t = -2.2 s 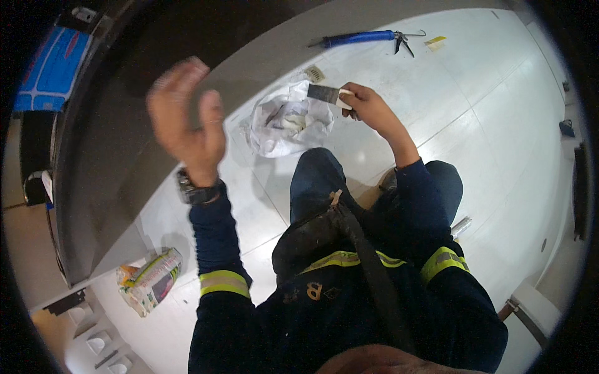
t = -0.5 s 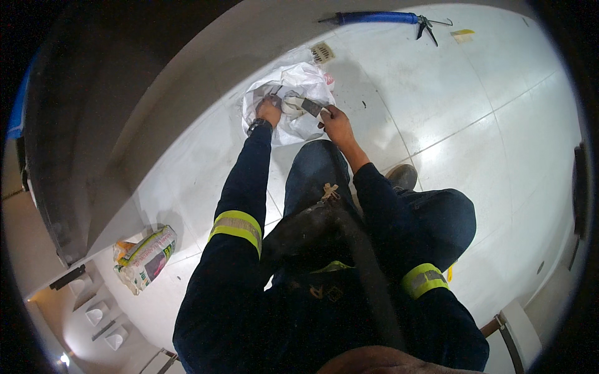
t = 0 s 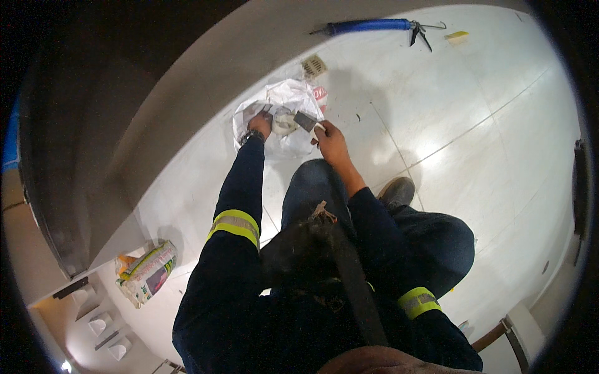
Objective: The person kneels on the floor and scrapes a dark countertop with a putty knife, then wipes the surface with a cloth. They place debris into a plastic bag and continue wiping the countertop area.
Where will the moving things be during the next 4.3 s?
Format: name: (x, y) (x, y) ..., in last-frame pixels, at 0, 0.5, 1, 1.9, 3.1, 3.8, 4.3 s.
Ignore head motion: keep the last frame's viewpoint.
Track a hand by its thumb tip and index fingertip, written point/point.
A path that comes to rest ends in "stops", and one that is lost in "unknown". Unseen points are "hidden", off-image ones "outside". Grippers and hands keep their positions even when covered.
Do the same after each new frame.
putty knife with cream handle: (310, 123) (309, 124) (291, 127) (298, 126) (411, 43) hidden hidden
white paper wipe: hidden (269, 112) (265, 118) (284, 124) (278, 120) (248, 127) (255, 132)
left hand: (269, 115)/(266, 109) (267, 120)/(270, 109) (258, 121)/(252, 121) (273, 118)/(279, 116) (252, 114)/(265, 99) (233, 135)/(239, 123) (238, 138)/(242, 126)
right hand: (317, 127)/(314, 127) (317, 125)/(314, 124) (299, 126)/(299, 125) (294, 126)/(294, 124) (465, 62)/(422, 60) unknown

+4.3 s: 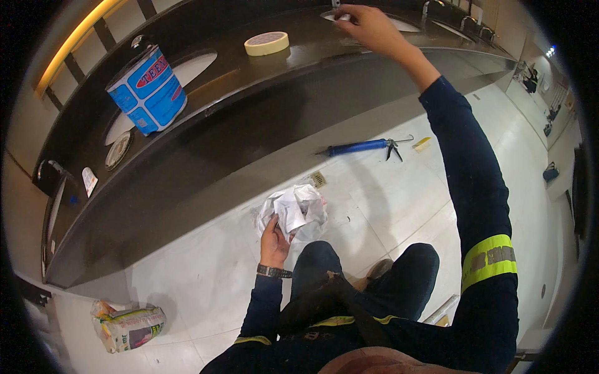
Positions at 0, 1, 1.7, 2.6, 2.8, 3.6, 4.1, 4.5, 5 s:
white paper wipe: (288, 214) (292, 180) (298, 213) (295, 204) (304, 203) (308, 109) (287, 124) (288, 107) (306, 167)
left hand: (277, 216)/(278, 209) (272, 191)/(280, 183) (287, 199)/(293, 191) (280, 200)/(286, 194) (284, 205)/(297, 200) (270, 218)/(283, 216) (258, 218)/(271, 215) (266, 213)/(278, 210) (304, 187)/(295, 164)
right hand: (339, 22)/(341, 14) (301, 209)/(304, 168) (292, 234)/(285, 179) (299, 223)/(292, 201) (309, 209)/(303, 195) (307, 115)/(310, 103) (291, 132)/(290, 121) (291, 115)/(292, 109) (316, 167)/(309, 150)

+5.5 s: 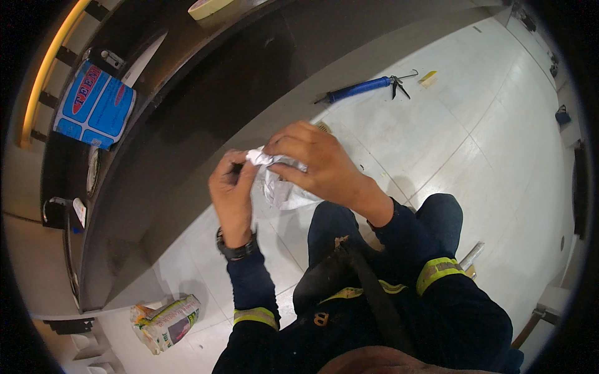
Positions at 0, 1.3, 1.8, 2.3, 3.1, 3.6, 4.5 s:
white paper wipe: (262, 157) (245, 57) (168, 112) (218, 55) (143, 121) (253, 19) (285, 50)
left hand: (255, 162)/(253, 159) (58, 190)/(48, 178) (58, 184)/(50, 172) (65, 173)/(57, 166) (65, 169)/(57, 159) (62, 173)/(55, 165) (61, 176)/(53, 169)
right hand: (275, 165)/(270, 149) (252, 67)/(252, 57) (176, 122)/(173, 113) (228, 67)/(226, 53) (153, 130)/(152, 130) (261, 23)/(262, 14) (292, 54)/(292, 42)

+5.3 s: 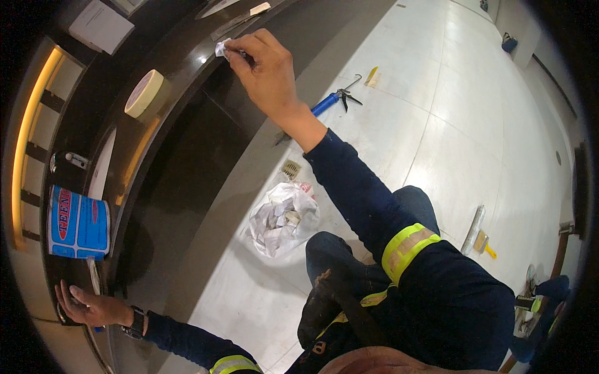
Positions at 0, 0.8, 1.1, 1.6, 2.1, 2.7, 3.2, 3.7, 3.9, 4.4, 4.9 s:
white paper wipe: (224, 48) (219, 54) (265, 17) (282, 6) outside (277, 56) (243, 140) (237, 150) (212, 119) (203, 126) (194, 115)
right hand: (230, 53)/(231, 47) (223, 62)/(226, 54) (260, 27)/(263, 22) (287, 7)/(290, 4) outside outside (251, 142)/(246, 134) (238, 152)/(239, 149) (219, 124)/(220, 119) (211, 131)/(209, 127) (201, 116)/(201, 110)

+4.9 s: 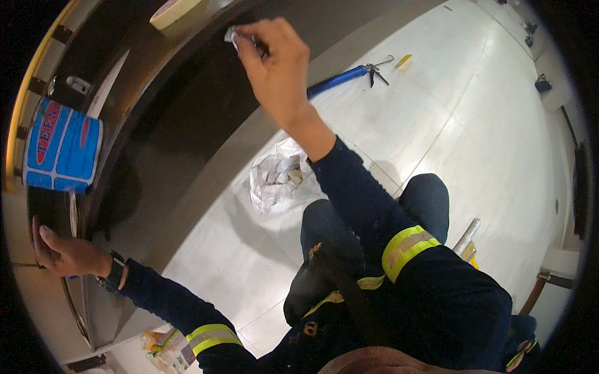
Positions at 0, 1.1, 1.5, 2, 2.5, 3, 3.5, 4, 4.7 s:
white paper wipe: (233, 36) (165, 191) (188, 174) (244, 196) (111, 281) (136, 142) (127, 177) (198, 61) (236, 33)
left hand: (40, 230)/(33, 218) (41, 214)/(35, 208) (42, 215)/(35, 208) (256, 205)/(237, 194) (110, 283)/(108, 283) (141, 139)/(133, 148) (133, 171)/(126, 180) (202, 62)/(191, 61) (237, 45)/(233, 33)
right hand: (242, 38)/(243, 32) (178, 186)/(175, 186) (200, 177)/(199, 174) (251, 190)/(242, 184) (287, 199)/(272, 193) (312, 192)/(302, 185) (326, 179)/(319, 173) (325, 185)/(319, 179) (327, 191)/(323, 184)

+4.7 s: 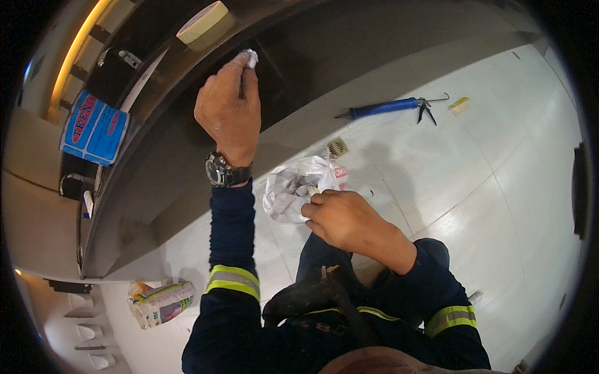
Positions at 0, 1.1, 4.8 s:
white paper wipe: (251, 58) (296, 49) (375, 74)
left hand: (251, 69)/(247, 58) (74, 163)/(68, 154) unknown
right hand: (313, 223)/(313, 215) (304, 62)/(300, 46) (370, 78)/(378, 73)

